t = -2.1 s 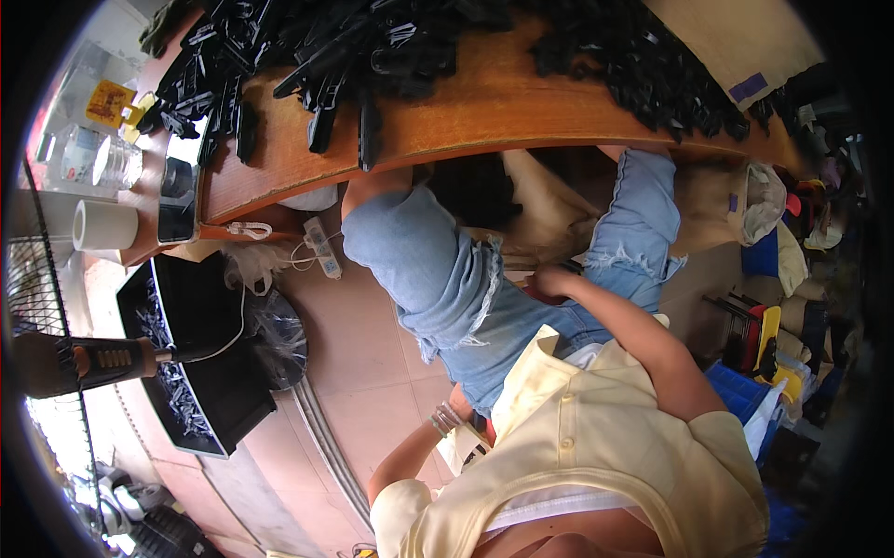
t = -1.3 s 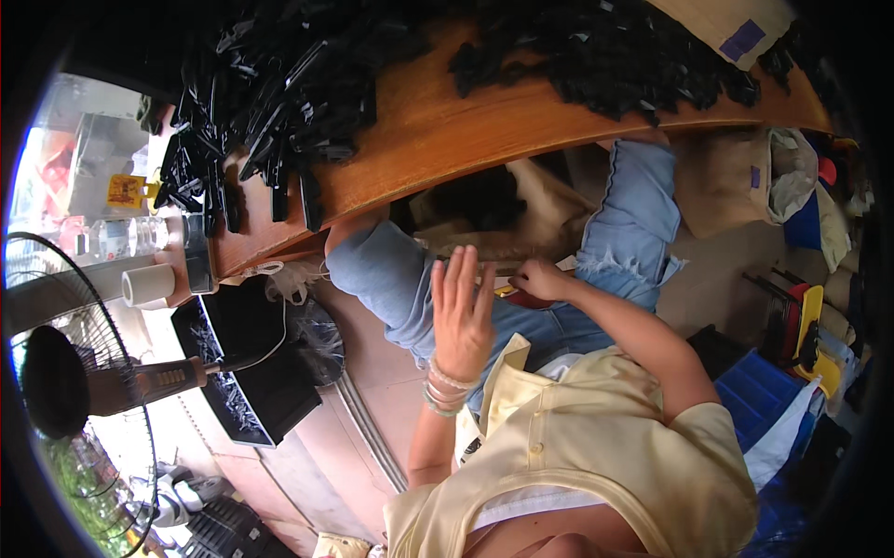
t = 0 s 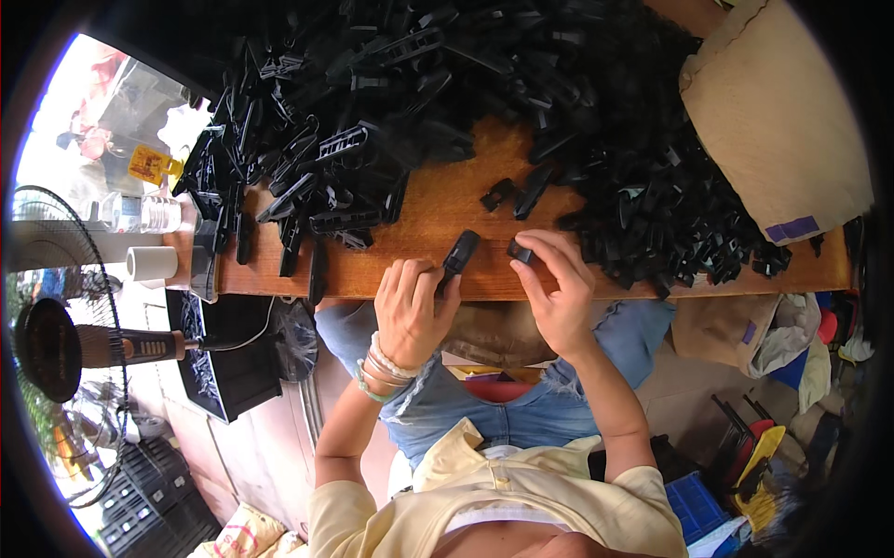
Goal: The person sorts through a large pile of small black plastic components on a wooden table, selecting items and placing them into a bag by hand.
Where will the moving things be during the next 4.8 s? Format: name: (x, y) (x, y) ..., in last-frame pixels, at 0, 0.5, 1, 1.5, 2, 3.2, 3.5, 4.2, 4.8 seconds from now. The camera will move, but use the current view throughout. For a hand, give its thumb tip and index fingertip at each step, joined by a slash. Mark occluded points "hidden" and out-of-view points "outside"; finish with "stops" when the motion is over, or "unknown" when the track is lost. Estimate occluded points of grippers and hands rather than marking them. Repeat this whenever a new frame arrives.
long black plastic clip body: (458, 255) (483, 267) (494, 273) (489, 278) hidden hidden hidden hidden hidden
small black plastic insert: (520, 251) (518, 273) (520, 279) (508, 279) hidden hidden hidden hidden hidden
long black plastic clip body: (531, 193) (531, 193) (531, 193) (531, 193) (504, 217) (475, 273) (471, 266) hidden hidden
small black plastic insert: (497, 194) (497, 194) (497, 194) (497, 194) (497, 194) (507, 230) (501, 266) hidden hidden
left hand: (449, 280)/(441, 270) (472, 281)/(474, 255) (466, 282)/(473, 259) (477, 291)/(480, 259) (483, 245)/(478, 237) (452, 280)/(449, 259) (446, 279)/(442, 260) (439, 256)/(423, 234) (400, 209)/(396, 195)
right hand: (516, 262)/(523, 236) (521, 288)/(528, 260) (530, 288)/(527, 261) (518, 292)/(510, 269) (548, 223)/(540, 208) (508, 235)/(510, 212) (507, 282)/(503, 252) (535, 298)/(527, 279) (561, 253)/(563, 237)

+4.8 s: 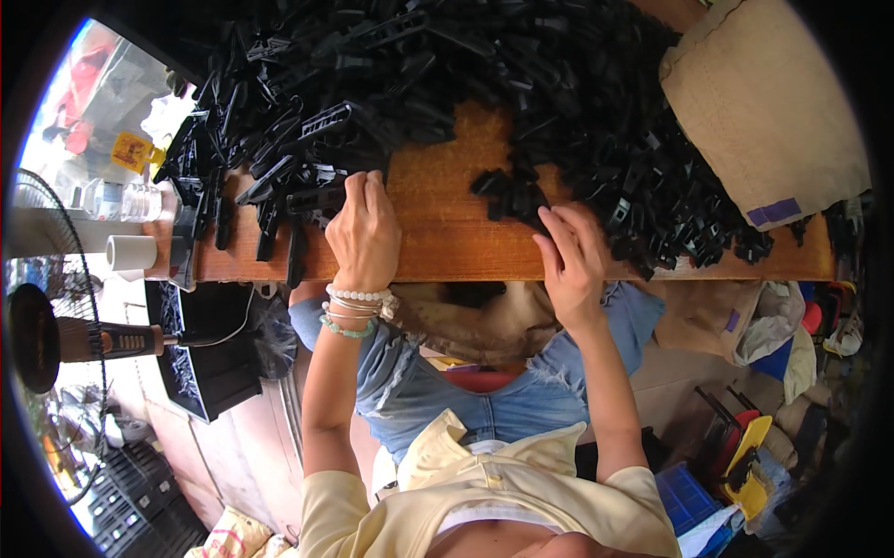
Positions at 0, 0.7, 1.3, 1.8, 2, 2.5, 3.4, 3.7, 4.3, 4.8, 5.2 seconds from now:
small black plastic insert: hidden (525, 226) (487, 263) hidden hidden hidden hidden hidden hidden hidden hidden
long black plastic clip body: hidden (430, 177) (430, 177) (445, 204) (446, 247) (477, 263) hidden hidden hidden hidden hidden
small black plastic insert: hidden (538, 193) (538, 193) (553, 191) (559, 190) (510, 266) hidden hidden hidden hidden hidden
long black plastic clip body: hidden hidden hidden hidden (417, 163) (417, 163) (456, 236) (467, 258) (468, 267) hidden hidden
small black plastic insert: hidden hidden hidden hidden hidden (517, 196) (524, 220) (526, 228) (493, 267) hidden hidden
long black plastic clip body: hidden hidden hidden hidden hidden (432, 155) (432, 155) (432, 155) (432, 155) (435, 195) (472, 257)
small black plastic insert: hidden hidden hidden hidden hidden hidden hidden (510, 198) (510, 198) (532, 200) (504, 253)
left hand: (381, 190)/(378, 176) (446, 265)/(442, 245) (454, 278)/(457, 255) (443, 211)/(437, 189) (443, 256)/(439, 228) (450, 271)/(454, 247) (435, 200)/(438, 188) (450, 268)/(462, 243) (462, 279)/(467, 247) (437, 210)/(431, 209) (460, 273)/(457, 250)
right hand: (543, 236)/(545, 219) (537, 235)/(523, 213) (492, 278)/(479, 249) (543, 207)/(540, 189) (547, 206)/(548, 191) (507, 281)/(506, 251) (537, 201)/(515, 183) (528, 240)/(529, 215) (500, 274)/(495, 253) (531, 220)/(534, 185) (498, 269)/(497, 242)

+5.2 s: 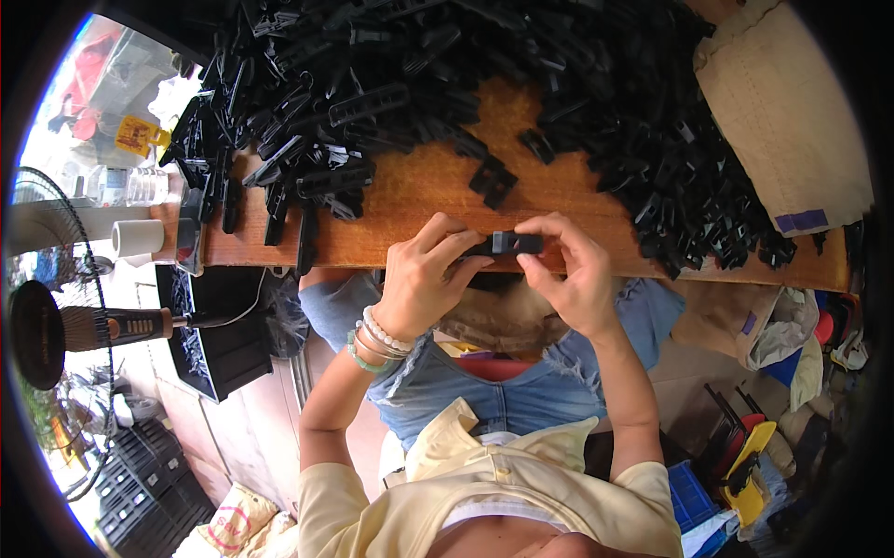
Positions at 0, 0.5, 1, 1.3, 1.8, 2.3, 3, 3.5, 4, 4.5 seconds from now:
long black plastic clip body: (492, 244) (498, 250) (504, 257) hidden hidden hidden hidden hidden hidden hidden
long black plastic clip body: (465, 142) (465, 142) (465, 142) (476, 143) (467, 236) (476, 239) (481, 261) hidden hidden hidden
small black plastic insert: (500, 190) (500, 190) (500, 190) (499, 194) (542, 217) (510, 242) hidden hidden hidden hidden
long black plastic clip body: hidden hidden hidden hidden hidden hidden hidden (423, 130) (490, 225) (489, 230)
small black plastic insert: (486, 176) (486, 176) (486, 176) (486, 176) (486, 176) (486, 176) (486, 176) (517, 184) (572, 197) (516, 230)
left hand: (478, 260)/(476, 237) (483, 262)/(485, 242) (487, 259)/(489, 240) (459, 166)/(464, 147) (470, 222)/(471, 211) (447, 251)/(452, 223) (470, 257)/(463, 218) (407, 129)/(396, 106) (464, 236)/(465, 212) (467, 240)/(474, 215)
right hand: (519, 259)/(519, 231) (530, 264)/(525, 239) (535, 262)/(525, 238) (517, 200)/(517, 188) (545, 226)/(549, 199) (511, 256)/(509, 227) (513, 253)/(506, 230) (504, 200)/(503, 170) (567, 207)/(578, 184) (525, 241)/(519, 218)

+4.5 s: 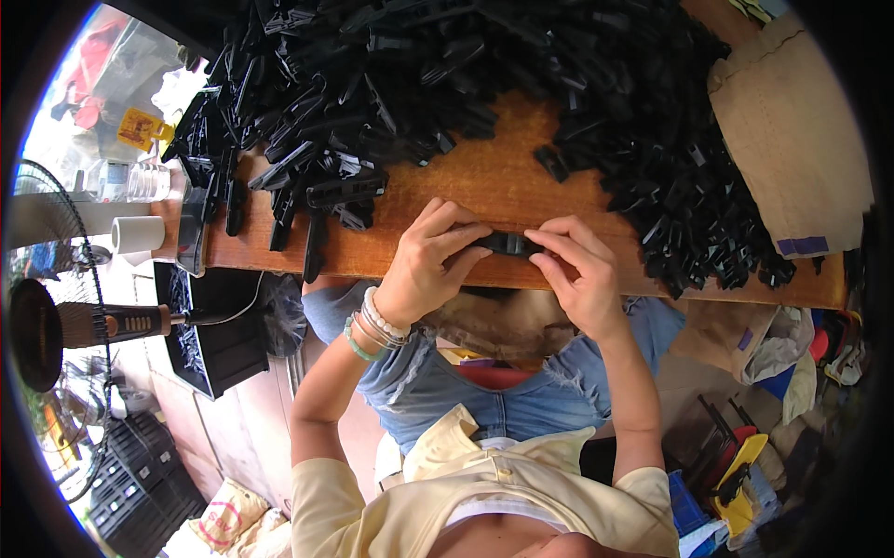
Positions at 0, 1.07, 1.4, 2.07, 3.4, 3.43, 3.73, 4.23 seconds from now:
long black plastic clip body: hidden hidden (496, 170) (513, 211) (476, 229) (480, 226) (485, 222) (489, 219)
small black plastic insert: (552, 163) (552, 163) (547, 168) (551, 207) hidden hidden hidden hidden
left hand: (478, 251)/(487, 228) (475, 185)/(479, 156) (475, 174)/(492, 155) (492, 214)/(493, 189) (454, 227)/(457, 211) (454, 225)/(457, 210) (459, 221)/(461, 207) (465, 218)/(466, 204)
right hand: (535, 256)/(531, 233) (546, 252)/(539, 232) (551, 180)/(554, 168) (547, 224)/(545, 195) (496, 241)/(503, 224) (497, 240)/(503, 224) (501, 236)/(507, 220) (506, 233)/(514, 214)

